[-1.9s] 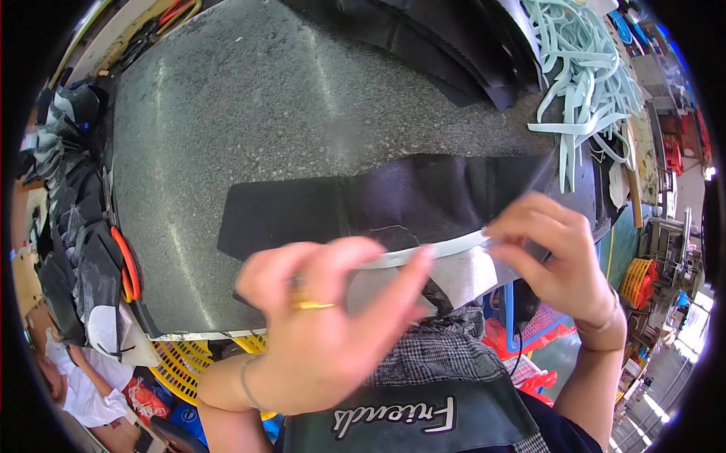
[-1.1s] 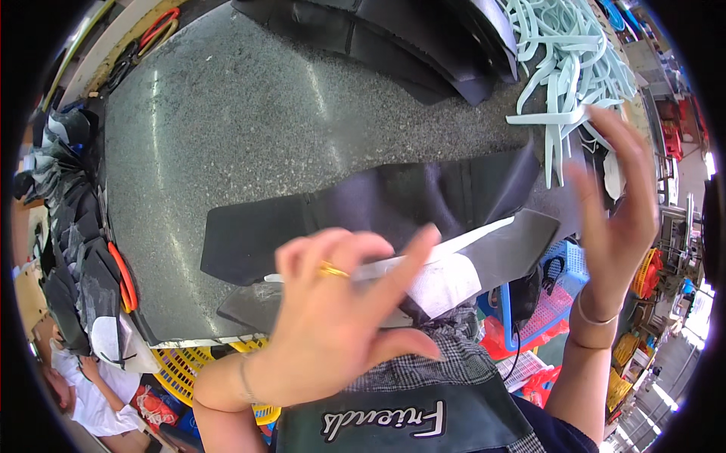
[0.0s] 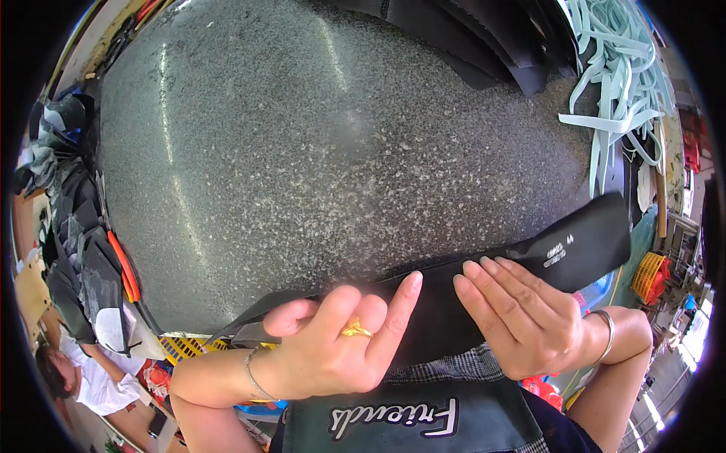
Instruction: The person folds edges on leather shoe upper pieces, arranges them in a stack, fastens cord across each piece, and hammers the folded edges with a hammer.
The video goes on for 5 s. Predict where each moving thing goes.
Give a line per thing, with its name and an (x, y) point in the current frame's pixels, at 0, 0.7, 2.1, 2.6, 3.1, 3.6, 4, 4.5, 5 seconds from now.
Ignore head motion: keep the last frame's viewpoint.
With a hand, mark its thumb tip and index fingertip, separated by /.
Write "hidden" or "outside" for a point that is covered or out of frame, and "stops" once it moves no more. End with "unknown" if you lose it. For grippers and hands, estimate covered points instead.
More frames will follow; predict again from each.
black leather shoe upper with size stamp: (437, 306) (406, 310) (384, 274) (280, 241) (294, 227) (305, 244) (314, 241) (287, 233) (275, 234)
left hand: (350, 333)/(400, 280) (284, 330)/(258, 281) (383, 343)/(392, 305) (372, 335)/(379, 277) (362, 263)/(359, 253) (351, 299)/(408, 258) (378, 336)/(425, 273) (335, 302)/(359, 278) (330, 306)/(342, 280)
right hand: (491, 311)/(481, 282) (484, 346)/(472, 311) (458, 338)/(443, 307) (511, 325)/(493, 299) (470, 264)/(508, 191) (479, 290)/(454, 259) (521, 308)/(501, 271) (424, 327)/(397, 287) (399, 335)/(395, 300)

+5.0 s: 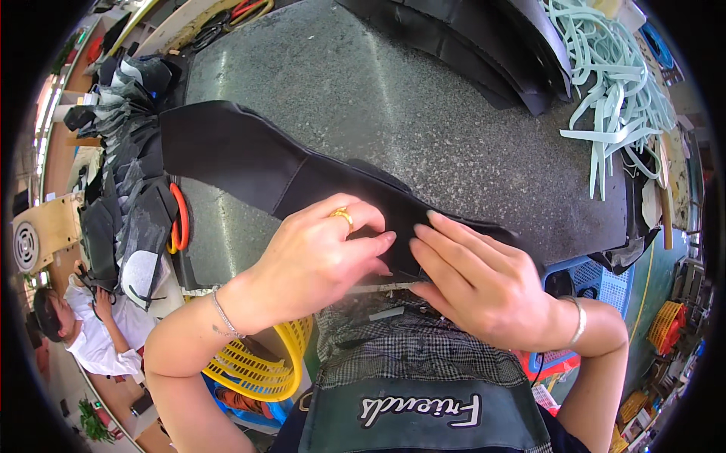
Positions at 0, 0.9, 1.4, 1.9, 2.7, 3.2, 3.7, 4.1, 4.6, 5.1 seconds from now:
black leather shoe upper with size stamp: (346, 193) (323, 213) outside (454, 2) hidden hidden hidden hidden hidden hidden
stack of folded black leather uppers: (482, 45) (482, 45) (482, 45) (471, 33) (383, 51) (301, 100) (273, 149) (65, 297) (90, 249) (87, 233)
fanned row of black uppers with white patches: (130, 176) (130, 176) (130, 176) (130, 176) (130, 176) (130, 176) (130, 176) (130, 176) (148, 157) (141, 148)
left hand: (375, 267)/(392, 237) (342, 277)/(357, 263) (245, 226)/(213, 185) (283, 174)/(276, 128) (388, 39)/(367, 19) (238, 110)/(278, 90) (259, 238)/(238, 174) (76, 328)/(70, 305) (90, 242)/(82, 290) (131, 231)/(82, 224)
right hand: (432, 293)/(434, 253) (505, 290)/(487, 272) (474, 31)/outside outside (450, 42)/outside (619, 71)/(614, 33) (274, 224)/(294, 116) (144, 238)/(142, 162) (164, 87)/(210, 55) (139, 143)/(157, 94)

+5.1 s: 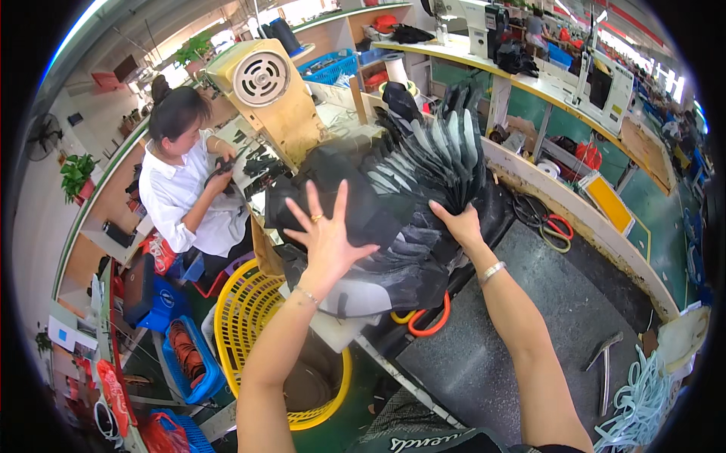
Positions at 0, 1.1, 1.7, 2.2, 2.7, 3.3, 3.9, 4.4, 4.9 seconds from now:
fanned row of black uppers with white patches: (414, 198) (577, 305) (575, 310) (579, 316) (574, 316) (578, 304) stops
black leather shoe upper: hidden (532, 316) (440, 222) (358, 192) hidden hidden hidden hidden hidden
left hand: (371, 253)/(345, 186) (408, 273)/(410, 217) (386, 216)/(375, 199) (416, 244)/(426, 219) (492, 348)/(509, 328) (457, 183)/(447, 174) (474, 150)/(463, 152) (559, 344)/(579, 339) (539, 274)/(541, 257)
right hand: (431, 208)/(466, 192) (618, 314)/(641, 290) (533, 372)/(560, 339) (532, 396)/(559, 359) (590, 392)/(604, 375) (609, 397)/(619, 381) (618, 376)/(623, 364) (623, 337)/(606, 346) (594, 355)/(593, 355)

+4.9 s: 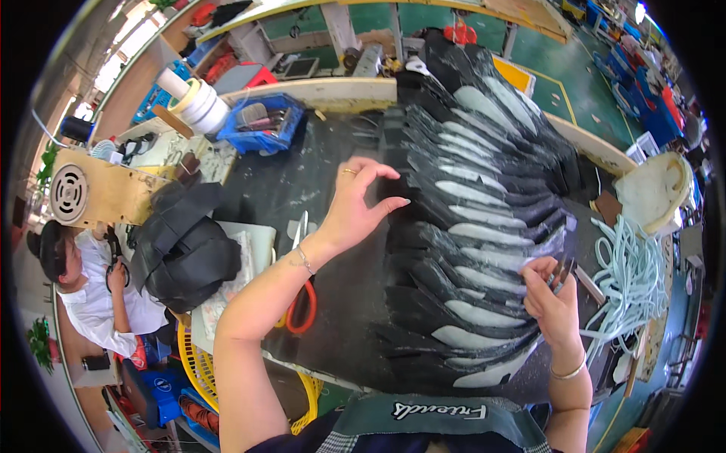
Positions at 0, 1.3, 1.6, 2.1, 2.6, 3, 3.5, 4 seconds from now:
small metal thread snips: (560, 273) (528, 298) (524, 304) (518, 303) hidden hidden hidden hidden
thin white cord: hidden hidden hidden (196, 96) outside (321, 400) (266, 409) (268, 437)
roll of yellowish masking tape: (187, 95) (187, 95) (187, 95) (187, 95) (187, 95) (383, 164) (407, 139) (394, 139)
cream tube spool of cord: (172, 83) (172, 83) (172, 83) (166, 88) (352, 405) hidden hidden hidden
left hand: (402, 205)/(396, 184) (396, 220)/(399, 182) (259, 105)/(254, 93) (230, 103)/(236, 112) outside (323, 404)/(328, 405) (272, 417)/(278, 417) (244, 436)/(251, 436)
right hand: (528, 275)/(526, 275) (505, 287)/(507, 287) (505, 292)/(508, 294) (501, 292)/(505, 293) (426, 370)/(415, 355) (371, 288)/(358, 262) (379, 228)/(366, 202) (376, 204)/(376, 182)

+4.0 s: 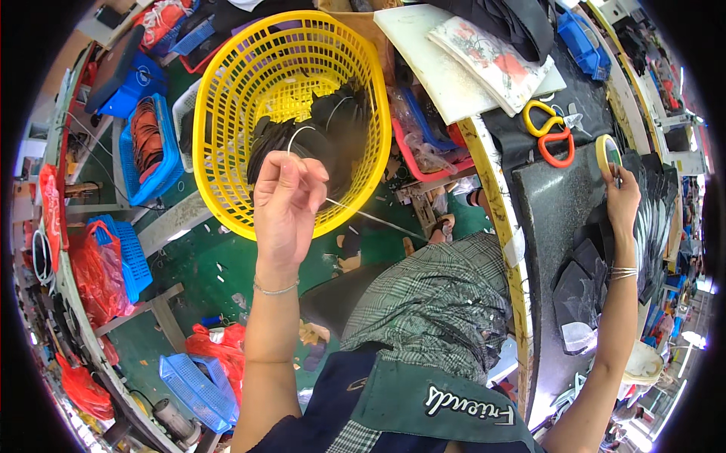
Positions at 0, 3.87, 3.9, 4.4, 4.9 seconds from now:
small metal thread snips: hidden hidden hidden (618, 409) (604, 395)
thin white cord: (331, 202) (635, 308) (648, 335) (592, 369) (602, 360)
left hand: (285, 163)/(298, 173) (595, 70)/(599, 50) (651, 158)/(656, 136) (444, 93)/(432, 94) (600, 350)/(593, 352)

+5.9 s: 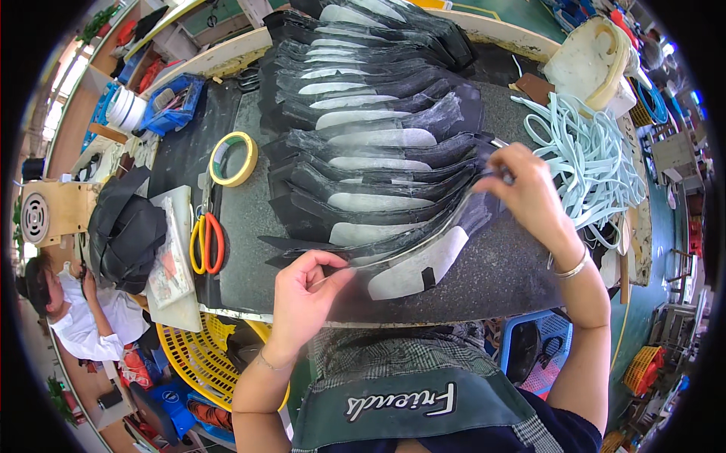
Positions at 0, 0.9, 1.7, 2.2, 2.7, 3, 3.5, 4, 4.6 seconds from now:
small metal thread snips: (504, 176) (390, 316) (487, 230) (478, 208) (417, 255) (367, 291) (482, 206) (315, 209) (489, 179)
thin white cord: (422, 240) (370, 310) (391, 249) (389, 242) (314, 266) (336, 295) (381, 214) (295, 212) (367, 190)
left hand: (346, 275)/(343, 261) (352, 313)/(348, 305) (324, 269)/(324, 244) (324, 258)/(325, 249) (300, 278)/(289, 236) (315, 295)/(302, 245) (318, 216)/(322, 207) (296, 221)/(290, 185) (300, 202)/(297, 202)
right hand: (482, 188)/(490, 171) (392, 313)/(388, 301) (467, 239)/(471, 229) (461, 214)/(480, 207) (341, 274)/(342, 257) (351, 300)/(360, 280) (454, 214)/(472, 215) (339, 216)/(336, 201) (449, 181)/(467, 194)

